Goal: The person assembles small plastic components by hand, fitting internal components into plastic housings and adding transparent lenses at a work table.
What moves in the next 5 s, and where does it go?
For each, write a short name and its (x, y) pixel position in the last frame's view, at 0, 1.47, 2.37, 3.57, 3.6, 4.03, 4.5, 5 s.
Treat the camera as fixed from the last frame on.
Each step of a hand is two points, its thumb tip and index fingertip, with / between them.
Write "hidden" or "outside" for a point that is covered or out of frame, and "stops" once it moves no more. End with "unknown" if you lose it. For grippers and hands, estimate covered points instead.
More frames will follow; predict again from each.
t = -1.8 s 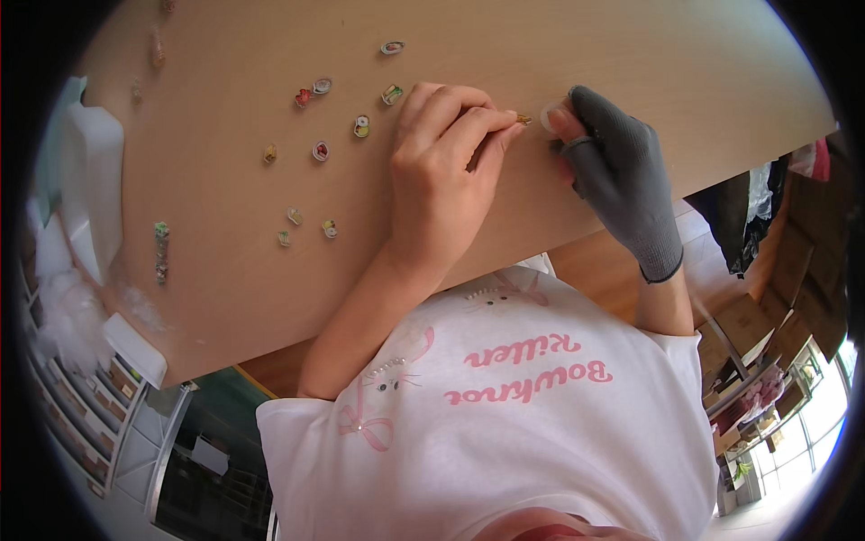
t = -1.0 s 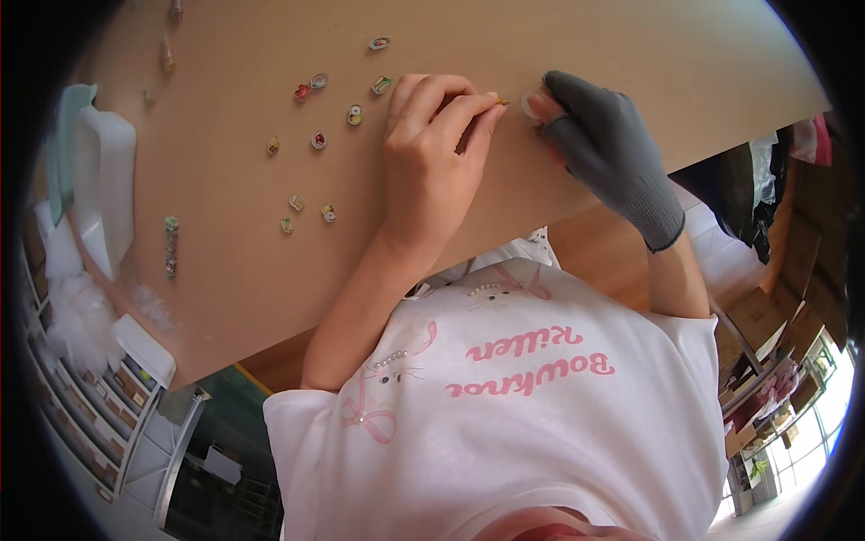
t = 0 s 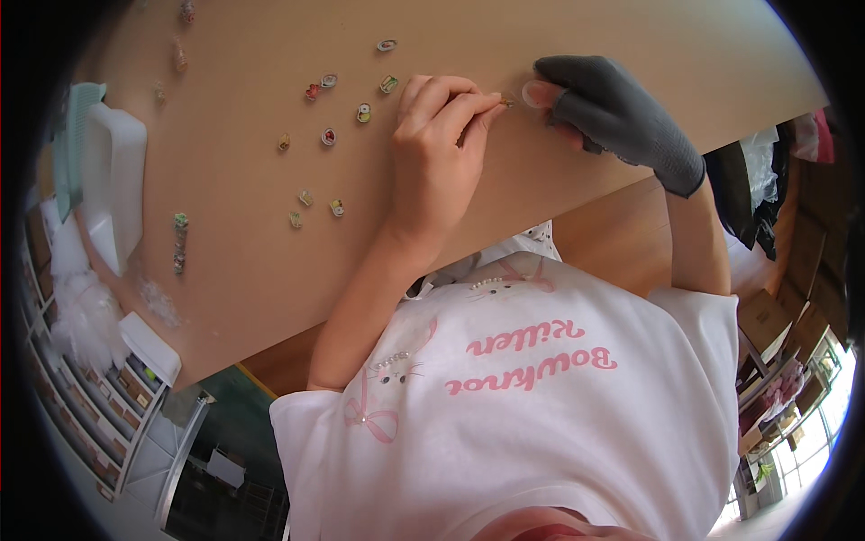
small yellow plastic component: (507, 101) (286, 173) (286, 173) (286, 173) (286, 173) (286, 173) (286, 173) hidden
yellow and white plastic component: (364, 112) (364, 112) (376, 125) (381, 128) (381, 127) (385, 128) (334, 207) (329, 212)
round red and white plastic component: (328, 138) (328, 138) (328, 138) (328, 138) (328, 138) (328, 138) (328, 138) (346, 143)
small translucent plastic piece: (531, 95) (515, 82) (420, 107) (426, 116) (426, 113) (428, 107) (440, 114) (370, 127)
left hand: (492, 109)/(490, 104) (299, 173)/(284, 162) (396, 129)/(377, 125) (391, 147)/(373, 151) (391, 146)/(373, 149) (391, 141)/(370, 148) (354, 199)/(348, 200) (355, 150)/(333, 122)
right hand: (542, 106)/(552, 118) (517, 85)/(534, 98) (429, 111)/(439, 103) (437, 111)/(446, 108) (438, 110)/(446, 107) (442, 104)/(448, 102) (442, 118)/(464, 113) (376, 130)/(406, 128)

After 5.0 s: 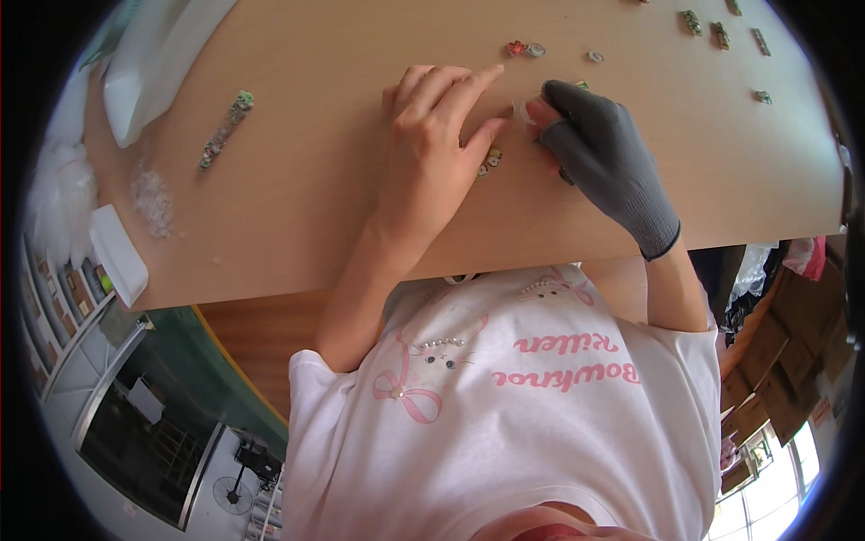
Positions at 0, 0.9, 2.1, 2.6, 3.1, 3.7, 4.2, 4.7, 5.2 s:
round red and white plastic component: (507, 114) (536, 122) (544, 126) (543, 125) (542, 122) (527, 132) stops
oval yellow plastic component: (457, 74) (457, 74) (457, 74) (457, 74) (457, 74) (457, 74) (474, 74) stops
small translucent plastic piece: (528, 111) (556, 120) (560, 127) (570, 127) (556, 134) (583, 134) (497, 68) stops
left hand: (497, 122)/(497, 87) (520, 131)/(531, 95) (535, 138)/(526, 127) (535, 135)/(520, 127) (529, 130)/(521, 122) (445, 87)/(437, 71) (467, 88)/(461, 79) stops
right hand: (539, 117)/(557, 130) (570, 127)/(580, 135) (566, 131)/(581, 144) (585, 135)/(578, 145) (577, 141)/(581, 153) (590, 132)/(597, 151) (504, 65)/(521, 95) (515, 69)/(520, 91) (509, 63)/(526, 86)

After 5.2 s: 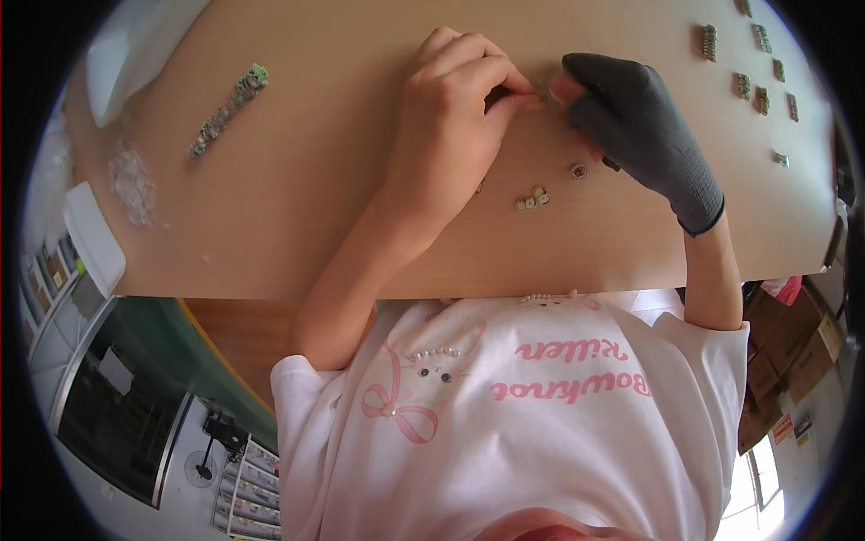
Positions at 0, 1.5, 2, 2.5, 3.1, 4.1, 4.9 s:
red flower-shaped plastic component: (586, 82) (586, 82) (564, 106) stops
small translucent plastic piece: (556, 91) (638, 140) (597, 111) (576, 107) (581, 110) (581, 105) (590, 107)
left hand: (522, 101)/(516, 94) (563, 88)/(572, 64) (545, 117)/(552, 99) (546, 118)/(542, 106) (552, 120)/(544, 110) (550, 112)/(543, 102) (550, 114)/(542, 103)
right hand: (567, 89)/(575, 113) (645, 141)/(632, 161) (610, 121)/(603, 128) (588, 107)/(592, 143) (595, 115)/(599, 144) (592, 113)/(590, 131) (610, 124)/(601, 134)

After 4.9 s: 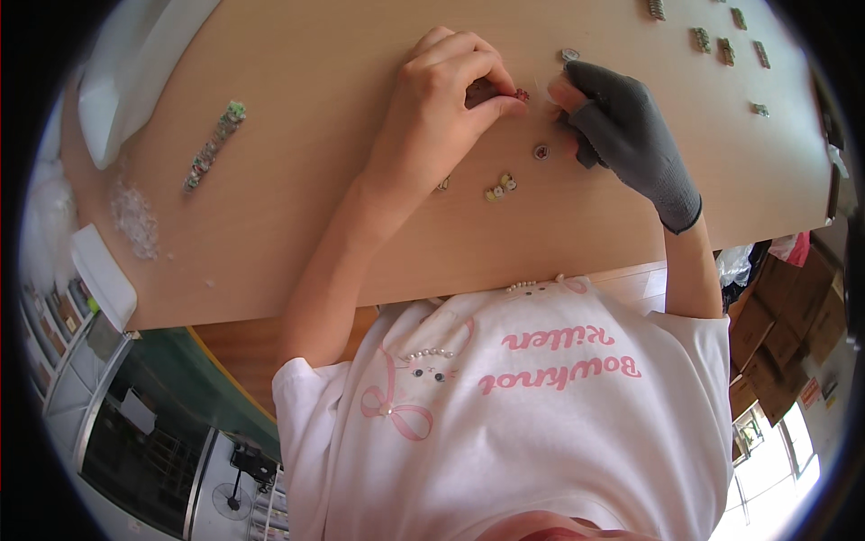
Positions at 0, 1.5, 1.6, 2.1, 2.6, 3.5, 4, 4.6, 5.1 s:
red flower-shaped plastic component: (522, 96) (522, 92) (521, 92) (520, 90) (489, 85) (427, 80) stops
round grey plastic component: (570, 55) (570, 55) (570, 55) (570, 55) (570, 55) (594, 83) (596, 80) (597, 81) (587, 130)
small translucent plastic piece: (549, 89) (539, 88) (537, 95) (532, 92) (622, 78) (617, 79) (589, 85) (597, 93) hidden
left hand: (511, 104)/(500, 95) (514, 100)/(501, 87) (514, 101)/(500, 88) (503, 95)/(497, 84) (510, 54)/(514, 28) (571, 95)/(574, 77) (572, 90)/(562, 81) (575, 91)/(568, 83) (550, 136)/(556, 128)
right hand: (571, 102)/(565, 114) (555, 93)/(560, 91) (555, 96)/(556, 94) (548, 97)/(544, 85) (633, 80)/(621, 97) (622, 78)/(615, 84) (605, 84)/(603, 83) (611, 91)/(610, 89) (601, 130)/(612, 146)

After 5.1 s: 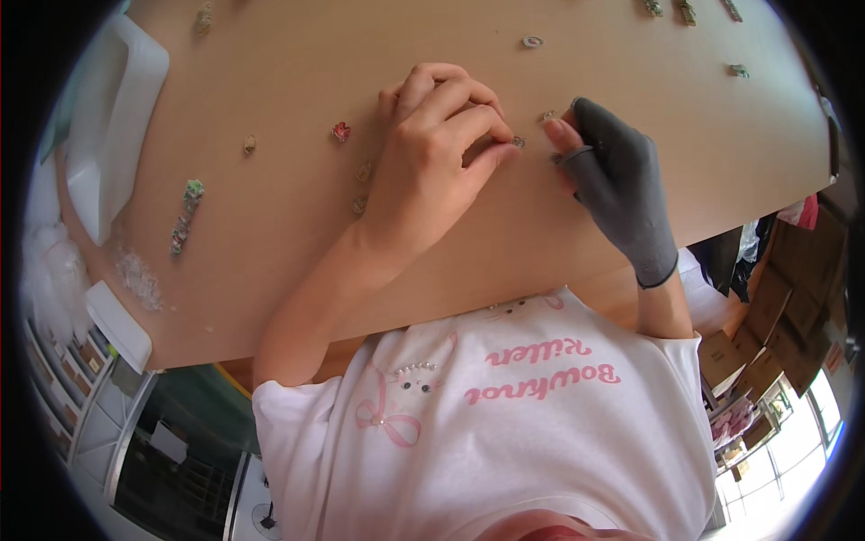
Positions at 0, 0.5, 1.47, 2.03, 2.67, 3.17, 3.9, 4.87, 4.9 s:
round grey plastic component: (519, 142) (520, 140) hidden hidden hidden hidden hidden (477, 110) (477, 110)
left hand: (494, 150)/(495, 142) (507, 145)/(499, 138) (529, 120)/(531, 107) (533, 120)/(523, 113) (536, 116)/(523, 109) (536, 116)/(523, 108) (532, 117)/(520, 110) (509, 51)/(506, 41) (514, 51)/(511, 42)
right hand: (548, 134)/(565, 147) (540, 138)/(556, 139) (569, 113)/(581, 132) (558, 107)/(575, 122) (566, 117)/(572, 113) (559, 112)/(571, 108) (569, 119)/(570, 105) (540, 30)/(552, 48) (540, 31)/(554, 51)

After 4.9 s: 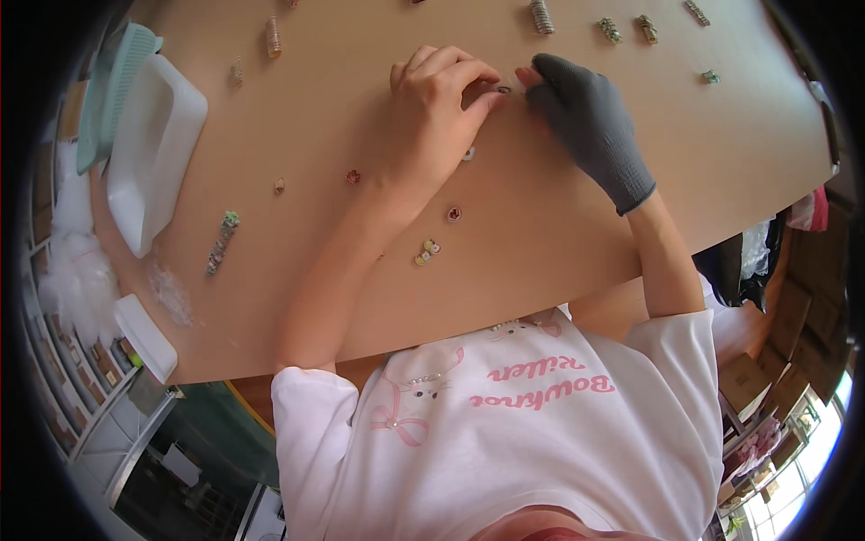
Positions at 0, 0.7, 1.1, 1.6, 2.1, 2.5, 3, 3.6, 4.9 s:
left hand: (500, 98)/(496, 90) (507, 97)/(498, 98) (502, 99)/(493, 98) (483, 63)/(474, 54) (450, 92)/(447, 89) (357, 127)/(331, 90) (260, 144)/(249, 126) (351, 101)/(363, 64) (311, 103)/(354, 111)
right hand: (520, 76)/(536, 92) (527, 94)/(542, 100) (528, 94)/(538, 98) (555, 73)/(525, 55) (474, 72)/(472, 64) (354, 124)/(359, 108) (345, 150)/(347, 139) (357, 108)/(379, 104) (403, 84)/(394, 87)

